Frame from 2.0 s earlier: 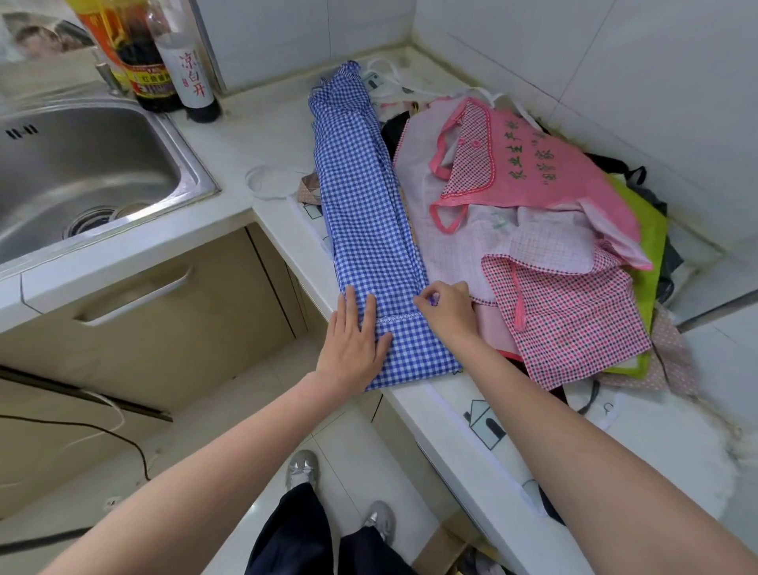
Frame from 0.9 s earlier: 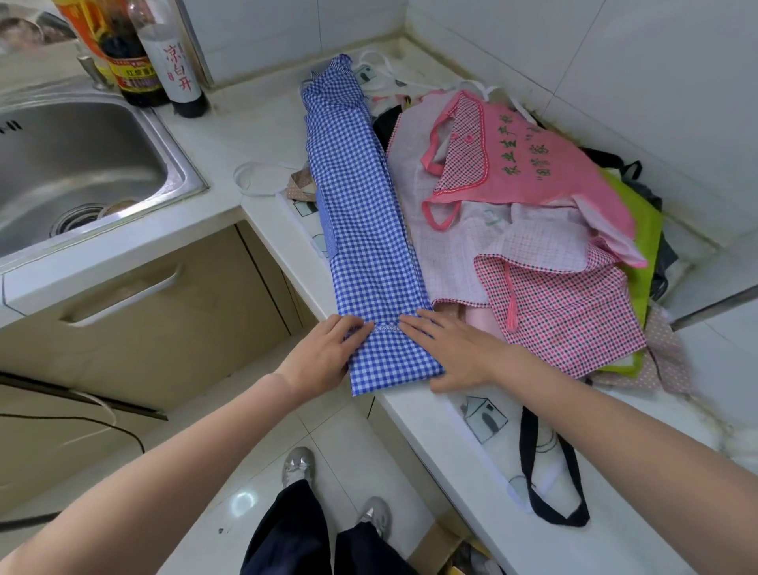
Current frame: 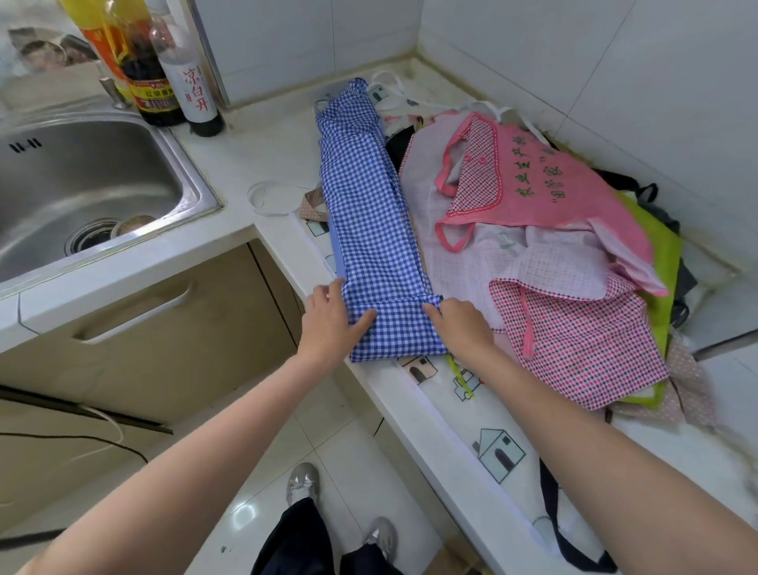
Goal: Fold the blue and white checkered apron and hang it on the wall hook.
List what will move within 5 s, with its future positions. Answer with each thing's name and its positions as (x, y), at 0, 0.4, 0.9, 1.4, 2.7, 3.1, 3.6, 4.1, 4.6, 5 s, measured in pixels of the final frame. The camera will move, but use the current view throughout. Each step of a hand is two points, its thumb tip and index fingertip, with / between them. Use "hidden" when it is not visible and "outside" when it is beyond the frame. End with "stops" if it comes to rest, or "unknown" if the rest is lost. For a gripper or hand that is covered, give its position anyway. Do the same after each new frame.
blue and white checkered apron: (371, 231) (377, 229) (373, 226) (373, 226) (366, 211) (370, 214) (368, 210) (362, 192) (362, 195) (367, 201)
left hand: (373, 306)/(342, 277) (396, 313)/(382, 282) (385, 307)/(381, 285) (372, 316)/(371, 310) (369, 263)/(365, 252) (368, 263)/(375, 245) (352, 278)/(359, 271) (336, 222)/(344, 237) (354, 245)/(359, 237) (353, 251)/(363, 236)
right hand: (423, 302)/(441, 324) (424, 301)/(437, 328) (401, 290)/(400, 268) (409, 358)/(393, 307) (364, 225)/(347, 192) (379, 224)/(391, 199) (394, 321)/(381, 274) (385, 252)/(393, 255) (396, 216)/(405, 201) (368, 236)/(399, 201)

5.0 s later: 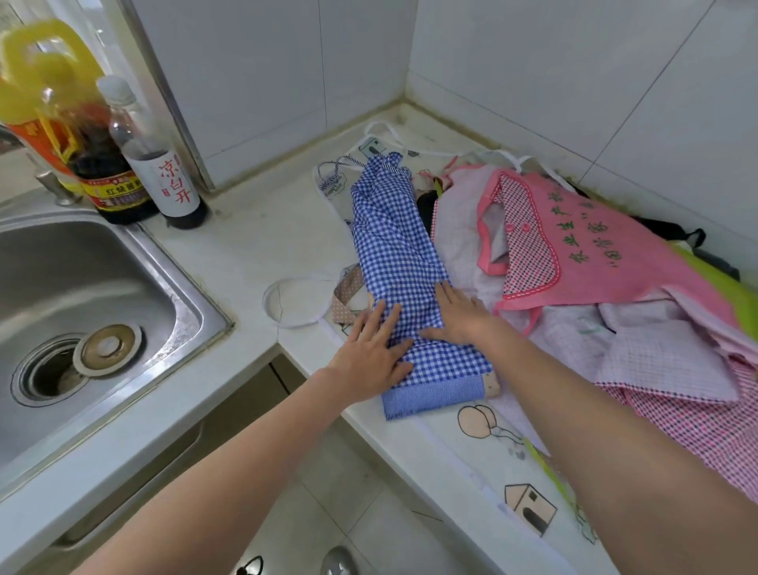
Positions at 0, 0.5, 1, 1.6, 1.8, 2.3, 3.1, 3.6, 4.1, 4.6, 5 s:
blue and white checkered apron: (409, 290) (409, 296) (415, 291) (411, 283) (412, 289) (413, 290) (405, 275) (401, 273) (405, 284) (410, 285) (414, 282)
left hand: (414, 364)/(411, 333) (415, 304)/(406, 267) (411, 306)/(418, 255) (421, 337)/(409, 339) (411, 340)/(398, 337) (380, 365)/(407, 331) (386, 346)/(367, 357) (375, 340)/(358, 355) (396, 355)/(380, 273) (393, 358)/(398, 269) (391, 356)/(399, 277)
right hand: (415, 330)/(439, 280) (401, 300)/(409, 259) (414, 296)/(420, 261) (418, 285)/(413, 278) (440, 344)/(437, 337) (467, 389)/(436, 338) (422, 298)/(430, 286) (409, 300)/(398, 294) (427, 317)/(413, 305) (398, 207)/(424, 183) (456, 179)/(469, 163)

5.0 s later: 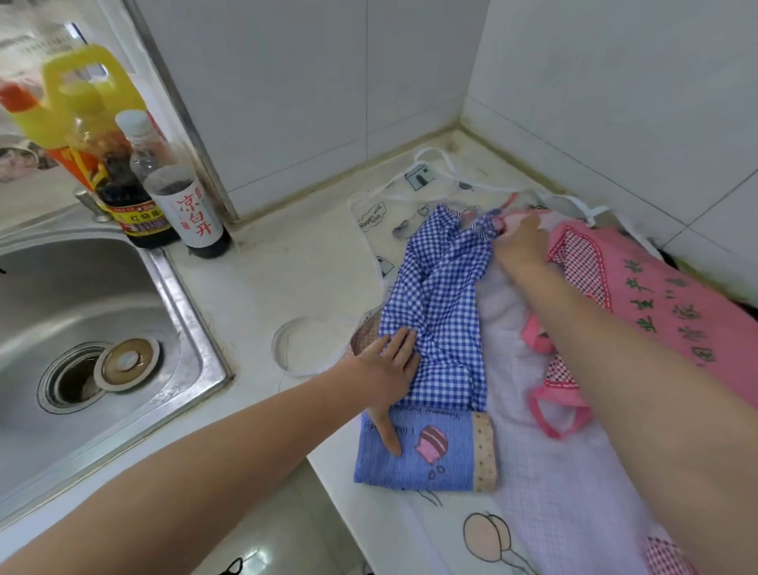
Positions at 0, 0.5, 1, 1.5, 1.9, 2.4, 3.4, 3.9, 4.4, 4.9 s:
blue and white checkered apron: (438, 353) (435, 352) (433, 352) (435, 351) (429, 350) (429, 372) (442, 356) (441, 361) (444, 357) (437, 358)
left hand: (399, 444)/(422, 343) (397, 446)/(430, 349) (397, 443)/(429, 348) (396, 445)/(428, 348) (399, 442)/(425, 348) (374, 533)/(393, 440) (413, 419)/(431, 373) (431, 341)/(398, 298) (408, 320)/(399, 302) (432, 309)/(397, 301)
right hand: (504, 236)/(523, 217) (397, 269)/(390, 258) (438, 258)/(423, 246) (436, 269)/(431, 269) (426, 421)/(424, 404) (429, 462)/(433, 424) (425, 422)/(456, 393) (441, 343)/(426, 325) (461, 304)/(433, 283) (456, 279)/(452, 284)

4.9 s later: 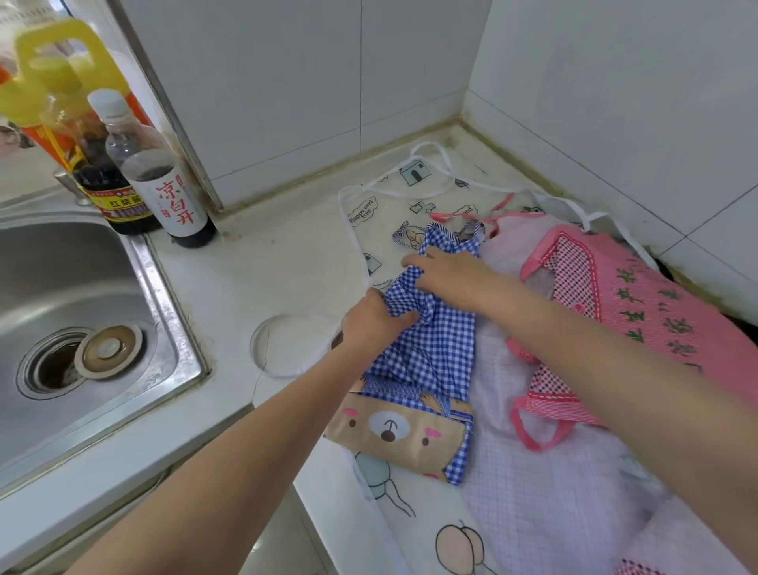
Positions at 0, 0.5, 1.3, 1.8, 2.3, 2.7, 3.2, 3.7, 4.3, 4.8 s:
blue and white checkered apron: (420, 362) (422, 367) (424, 355) (419, 346) (425, 331) (425, 321) (430, 316) (413, 386) stops
left hand: (417, 311)/(382, 301) (399, 318)/(400, 293) (412, 340)/(402, 343) (358, 435)/(406, 375) (391, 329)/(385, 338) (393, 307)/(395, 290) (392, 350)/(416, 303) (408, 400)/(409, 357) (420, 346)/(410, 343) (403, 401)/(405, 372)
right hand: (444, 282)/(439, 286) (441, 287)/(429, 260) (403, 397)/(405, 387) (409, 455)/(406, 386) (434, 376)/(440, 360) (430, 336)/(443, 332) (431, 372)/(436, 327) (421, 377)/(427, 373) (442, 329)/(440, 327) (430, 333)/(442, 305)

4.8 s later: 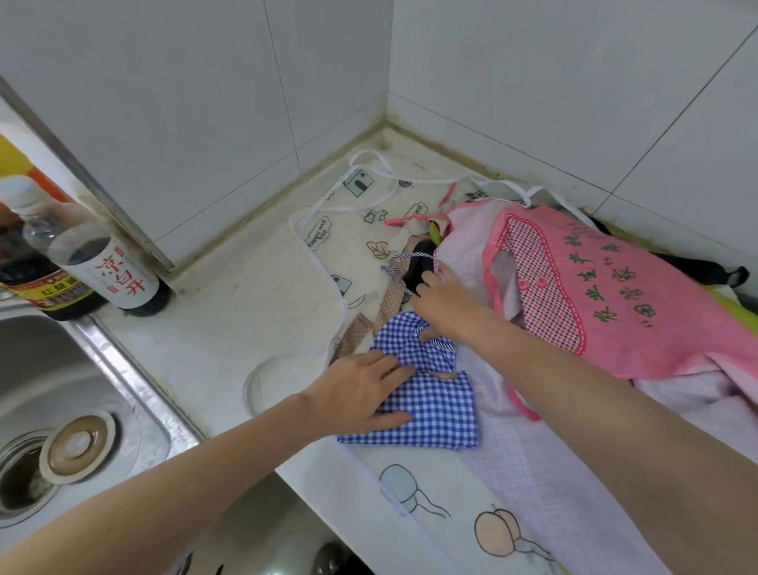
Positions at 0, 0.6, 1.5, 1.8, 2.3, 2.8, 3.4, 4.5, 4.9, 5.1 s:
blue and white checkered apron: (420, 391) (412, 401) (373, 343) (399, 303) (423, 282) (395, 306) (449, 245) (488, 254) (515, 223) (516, 243)
left hand: (412, 413)/(404, 383) (387, 423)/(393, 373) (373, 332)/(350, 321) (391, 305)/(388, 301) (408, 283)/(412, 278) (384, 293)/(374, 283) (419, 269)/(446, 240) (466, 247)/(481, 235) (489, 222)/(509, 208) (499, 242)/(501, 247)
right hand: (416, 337)/(420, 307) (419, 414)/(422, 404) (504, 355)/(492, 363) (466, 382)/(459, 397) (535, 226)/(528, 240) (545, 279)/(540, 223) (482, 313)/(468, 309) (558, 188)/(534, 163) (535, 166)/(522, 140) (511, 198)/(529, 170)

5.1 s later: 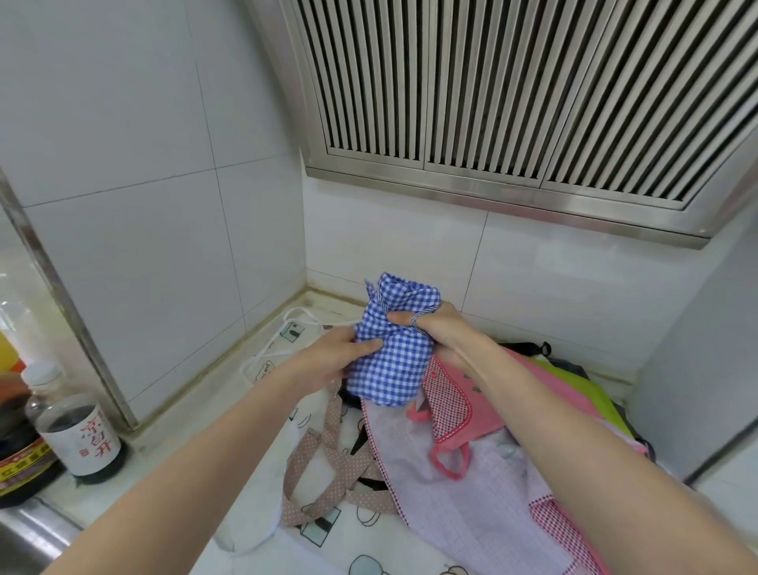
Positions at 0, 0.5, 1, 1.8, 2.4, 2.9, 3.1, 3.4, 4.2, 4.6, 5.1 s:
blue and white checkered apron: (393, 341) (458, 405) (454, 374) (474, 310) (463, 289) (608, 303) (692, 318) outside outside outside outside
left hand: (384, 342)/(388, 346) (422, 348)/(447, 338) (430, 324)/(412, 340) (467, 311)/(453, 310) (467, 290)/(452, 277) (615, 303)/(597, 277) (706, 317)/(696, 289) outside/(752, 286) outside outside outside
right hand: (383, 320)/(390, 306) (421, 392)/(401, 356) (430, 348)/(428, 339) (474, 268)/(474, 273) (476, 295)/(481, 288) (656, 317)/(662, 293) (725, 331)/(729, 307) outside outside outside outside

